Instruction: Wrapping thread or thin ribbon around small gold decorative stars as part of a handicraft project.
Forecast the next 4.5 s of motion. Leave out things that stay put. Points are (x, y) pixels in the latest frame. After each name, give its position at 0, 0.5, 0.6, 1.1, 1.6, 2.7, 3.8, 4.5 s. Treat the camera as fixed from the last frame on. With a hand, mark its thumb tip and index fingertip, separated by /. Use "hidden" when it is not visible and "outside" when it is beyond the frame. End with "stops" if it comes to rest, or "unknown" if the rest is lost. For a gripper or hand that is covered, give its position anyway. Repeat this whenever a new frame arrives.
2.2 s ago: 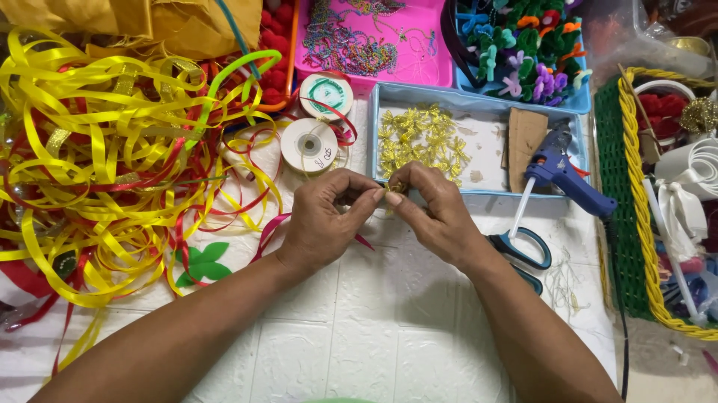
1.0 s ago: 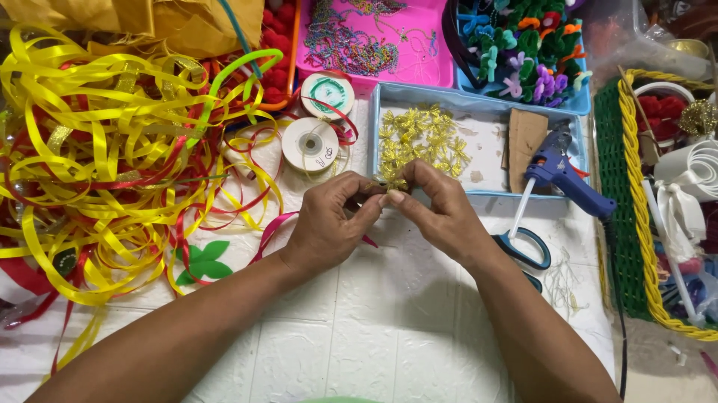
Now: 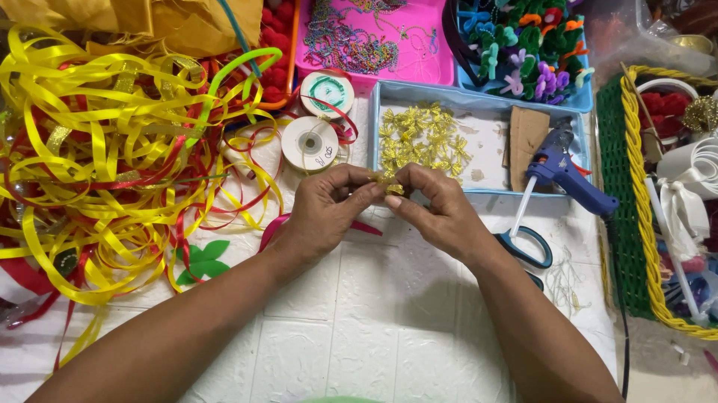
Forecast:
small gold ribbon bow: (389, 185) (383, 187) (382, 188) (387, 200) (386, 196) (380, 189) (388, 182) (390, 187)
left hand: (381, 186)/(382, 179) (380, 187)/(382, 187) (380, 187)/(382, 188) (384, 209)/(388, 207) (385, 198)/(389, 197) (379, 181)/(383, 182) (385, 196)/(387, 172) (376, 178)/(379, 174)
right hand: (389, 195)/(388, 199) (396, 185)/(390, 192) (395, 188)/(390, 193) (396, 193)/(394, 200) (399, 187)/(399, 196) (396, 194)/(392, 204) (398, 186)/(394, 195) (400, 182)/(395, 193)

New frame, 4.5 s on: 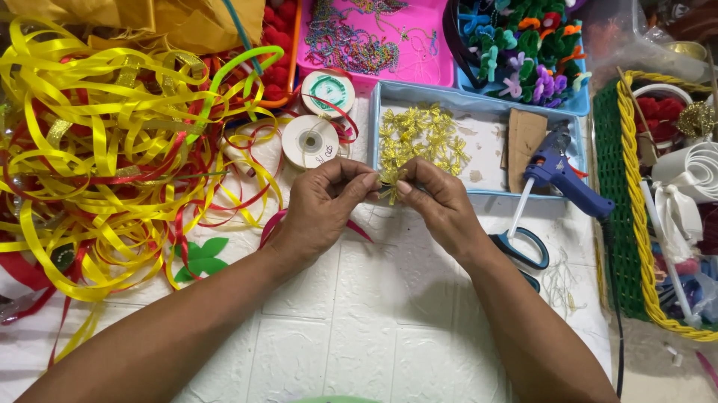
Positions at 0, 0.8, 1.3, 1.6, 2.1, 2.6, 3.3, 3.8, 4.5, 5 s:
left hand: (375, 176)/(378, 173) (387, 196)/(387, 195) (380, 186)/(379, 178) (378, 181)/(378, 174) (382, 199)/(384, 197) (375, 179)/(379, 186) (383, 206)/(383, 203) (383, 203)/(383, 202) (379, 185)/(384, 177) (377, 187)/(381, 184)
right hand: (399, 180)/(394, 192) (402, 179)/(395, 191) (399, 179)/(393, 190) (392, 180)/(382, 191) (397, 187)/(394, 197) (388, 192)/(388, 194) (396, 191)/(397, 201) (395, 190)/(391, 195) (404, 178)/(398, 182) (408, 174)/(399, 180)

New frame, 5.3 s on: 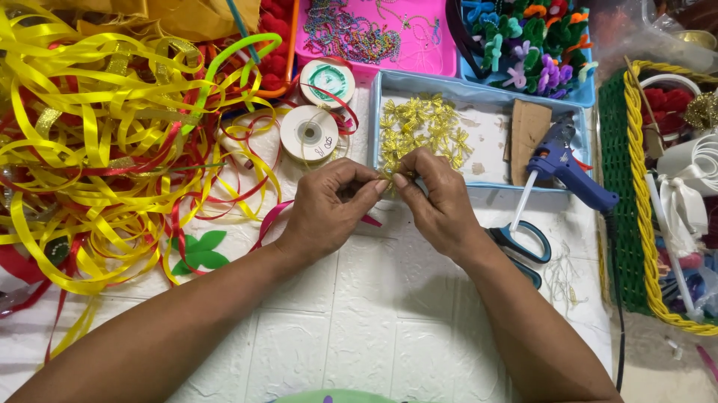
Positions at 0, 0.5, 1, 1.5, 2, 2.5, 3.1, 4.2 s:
small gold ribbon bow: (389, 181) (387, 187) (390, 175) (388, 178) (400, 166) (406, 167) (389, 178) (384, 184)
left hand: (380, 183)/(382, 180) (390, 195)/(388, 197) (376, 171)/(380, 163) (374, 178)/(383, 169) (378, 179)/(386, 173) (386, 181)/(387, 173) (382, 185)/(379, 192) (386, 195)/(382, 200)
right hand: (400, 173)/(398, 182) (394, 177)/(394, 185) (401, 170)/(393, 177) (398, 171)/(391, 178) (415, 160)/(409, 166) (421, 163)/(409, 136) (404, 172)/(398, 174) (399, 180)/(403, 194)

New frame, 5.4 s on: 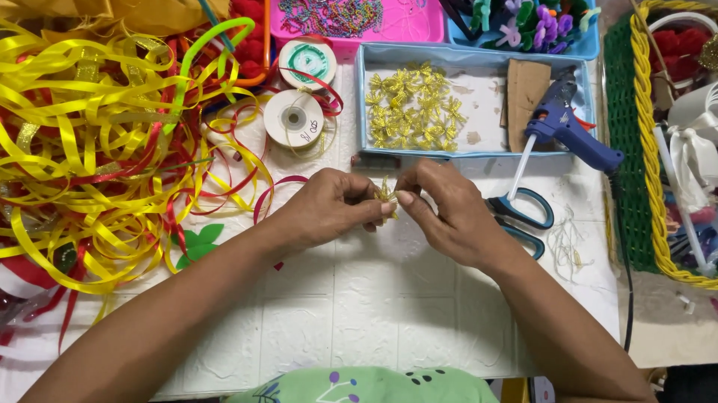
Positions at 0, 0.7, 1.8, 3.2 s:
left hand: (386, 211)/(381, 220) (379, 191)/(382, 187) (380, 186)/(388, 162) (386, 194)/(391, 174)
right hand: (404, 188)/(400, 196) (412, 177)/(401, 182) (397, 185)/(393, 191) (397, 191)/(402, 202)

